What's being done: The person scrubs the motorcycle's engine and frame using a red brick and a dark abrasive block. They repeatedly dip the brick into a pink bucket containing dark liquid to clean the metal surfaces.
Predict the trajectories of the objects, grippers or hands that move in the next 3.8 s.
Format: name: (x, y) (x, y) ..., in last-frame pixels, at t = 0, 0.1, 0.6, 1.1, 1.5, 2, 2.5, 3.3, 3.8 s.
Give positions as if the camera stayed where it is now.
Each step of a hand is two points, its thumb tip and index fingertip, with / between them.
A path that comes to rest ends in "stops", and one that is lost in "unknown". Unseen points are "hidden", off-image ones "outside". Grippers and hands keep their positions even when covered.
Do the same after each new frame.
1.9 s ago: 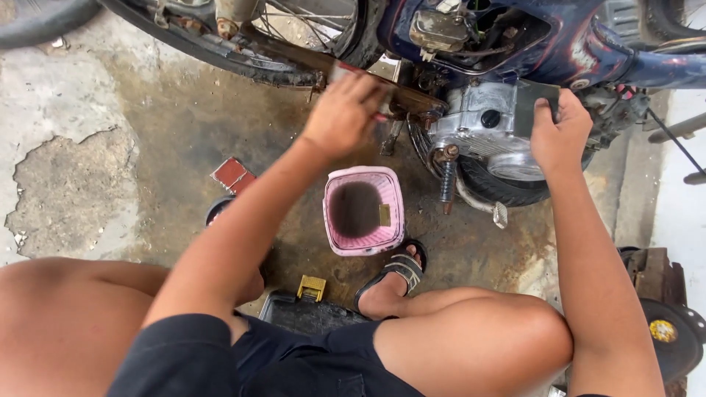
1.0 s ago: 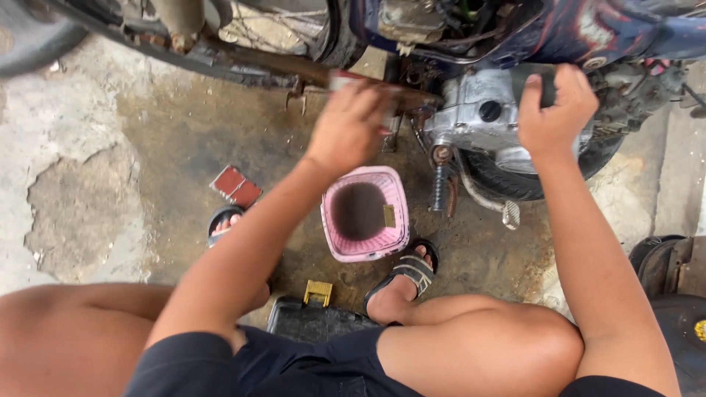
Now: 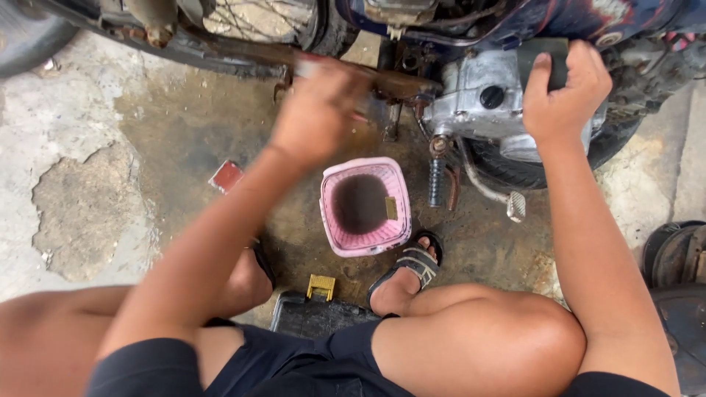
red sanding block: (329, 79) (383, 92) (371, 93) (322, 80) (270, 68) (269, 66) (298, 69) (299, 65) (268, 62)
dark abrasive sheet: (544, 63) (543, 63) (544, 66) (544, 63) (551, 63) (432, 281) (352, 198) (367, 158) (361, 70)
left hand: (371, 127)/(365, 88) (415, 124)/(416, 85) (389, 118)/(412, 90) (344, 104)/(368, 79) (300, 92)/(308, 61) (304, 90)/(313, 59) (327, 89)/(338, 65) (322, 96)/(339, 66) (293, 87)/(309, 61)
right hand: (552, 50)/(556, 78) (552, 53)/(558, 84) (550, 56)/(548, 72) (553, 54)/(560, 79) (561, 49)/(561, 80) (446, 259)/(417, 279) (357, 196)/(352, 187) (367, 170)/(372, 156) (374, 54)/(363, 38)

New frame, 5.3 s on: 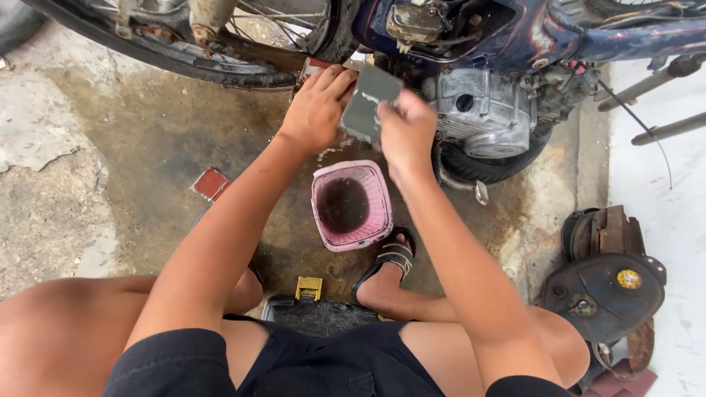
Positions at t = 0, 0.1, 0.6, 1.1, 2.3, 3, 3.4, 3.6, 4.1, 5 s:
red sanding block: (329, 79) (329, 81) (353, 94) (382, 99) (358, 94) (353, 93) (323, 81) (385, 104) (380, 97) (342, 83)
dark abrasive sheet: (370, 101) (374, 83) (424, 102) (495, 95) (493, 102) stops
left hand: (347, 129)/(359, 84) (352, 115)/(358, 87) (368, 122)/(379, 104) (401, 128)/(411, 100) (383, 128)/(390, 93) (371, 123)/(388, 98) (345, 115)/(361, 86) (393, 136)/(420, 106) (395, 131)/(409, 106) (345, 120)/(362, 95)
right hand: (380, 105)/(376, 109) (395, 80)/(379, 68) (445, 84)/(419, 70) (499, 84)/(500, 85) (503, 92)/(500, 94) (504, 91)/(501, 95) (504, 92)/(507, 99) (504, 91)/(501, 95) (504, 91)/(505, 98) (503, 90)/(509, 103)

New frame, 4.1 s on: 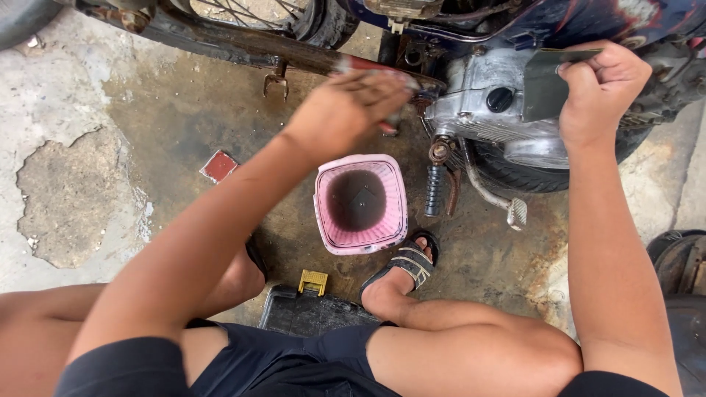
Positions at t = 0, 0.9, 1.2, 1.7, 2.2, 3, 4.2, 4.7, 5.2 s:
red sanding block: (373, 82) (316, 66) (379, 85) (384, 86) (395, 87) (337, 71) (392, 85) (401, 87) (399, 88)
left hand: (392, 127)/(412, 94) (319, 115)/(347, 81) (385, 135)/(410, 106) (390, 134)/(417, 103) (406, 129)/(427, 102) (345, 117)/(369, 88) (401, 125)/(422, 103) (416, 123)/(432, 110) (407, 129)/(429, 111)
right hand: (567, 69)/(566, 79) (564, 68)/(570, 87) (568, 70)/(559, 69) (570, 69)/(559, 58) (570, 66)/(562, 51) stops

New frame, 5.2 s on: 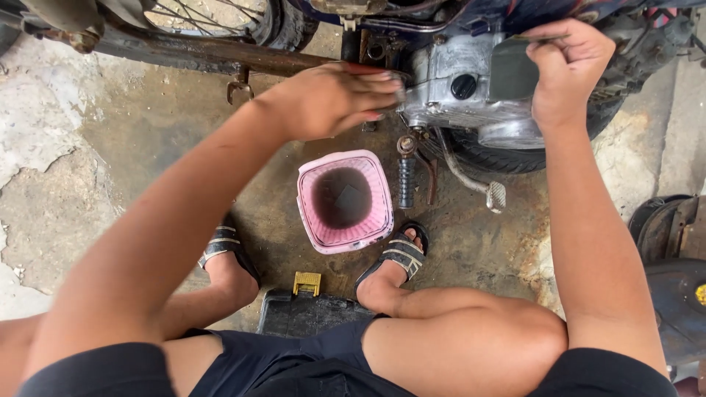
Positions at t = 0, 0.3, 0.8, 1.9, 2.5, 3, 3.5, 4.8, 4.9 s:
red sanding block: (366, 84) (268, 65) (254, 62) (258, 67) (276, 68) (240, 62) (277, 68) (268, 67) (320, 78)
dark abrasive sheet: (512, 68) (513, 71) (514, 66) (510, 204) (342, 195) (338, 201) (353, 61) (528, 53) (526, 54)
left hand: (378, 124)/(399, 104) (270, 106)/(298, 79) (257, 99)/(286, 75) (264, 109)/(295, 83) (284, 111)/(313, 81) (245, 103)/(276, 78) (287, 114)/(315, 90) (272, 111)/(302, 84) (325, 124)/(355, 100)
right hand: (537, 49)/(521, 31) (537, 49)/(522, 31) (540, 47)/(525, 31) (513, 173)/(494, 182) (354, 193)/(349, 178) (341, 197)/(333, 190) (365, 65)/(381, 36) (554, 49)/(558, 67) (551, 49)/(553, 71)

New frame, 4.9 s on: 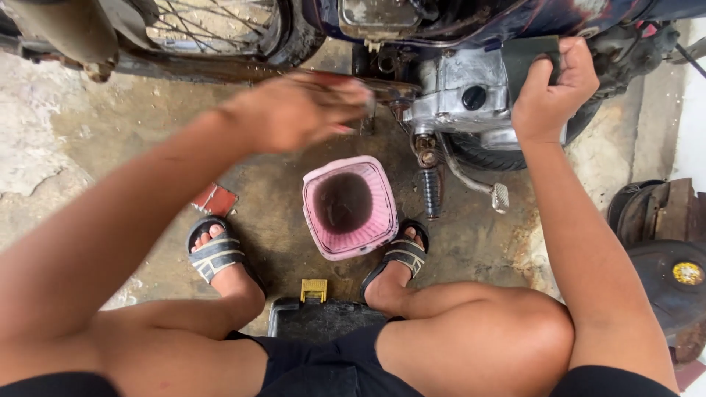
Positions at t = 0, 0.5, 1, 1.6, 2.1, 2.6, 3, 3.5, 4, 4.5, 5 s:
red sanding block: (333, 94) (298, 89) (268, 82) (257, 82) (319, 95) (377, 98) (285, 85) (290, 91) (386, 99) (405, 102) (341, 99)
left hand: (341, 139)/(367, 113) (306, 134)/(332, 106) (271, 124)/(297, 100) (268, 125)/(295, 102) (334, 131)/(354, 114) (396, 132)/(410, 120) (288, 129)/(315, 103) (290, 137)/(318, 109) (400, 138)/(418, 114) (415, 142)/(430, 114) (348, 141)/(365, 118)
right hand: (551, 58)/(555, 79) (552, 61)/(556, 74) (556, 58)/(552, 75) (550, 58)/(544, 70) (552, 55)/(552, 70) (550, 54)/(545, 72) stops

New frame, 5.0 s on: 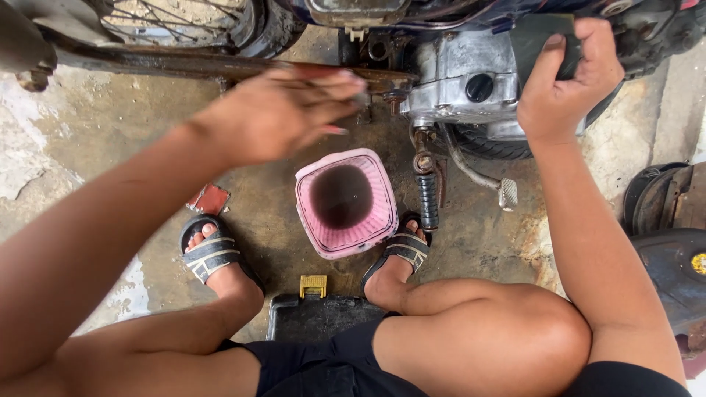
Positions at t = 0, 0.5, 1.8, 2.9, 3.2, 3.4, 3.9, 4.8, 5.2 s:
red sanding block: (325, 90) (289, 92) (302, 92) (356, 95) (340, 93) (399, 96) (295, 94) (386, 99) (377, 99)
left hand: (335, 139)/(355, 111) (300, 136)/(320, 102) (312, 138)/(334, 103) (369, 134)/(381, 122) (343, 137)/(368, 123) (397, 133)/(427, 113) (302, 140)/(328, 100) (400, 148)/(431, 111) (381, 150)/(413, 115)
right hand: (568, 38)/(561, 53) (567, 36)/(564, 52) (568, 34)/(569, 51) (573, 35)/(572, 51) (572, 38)/(572, 51) (576, 33)/(575, 49) (576, 39)/(569, 52) (574, 32)/(565, 54) (570, 33)/(565, 58)

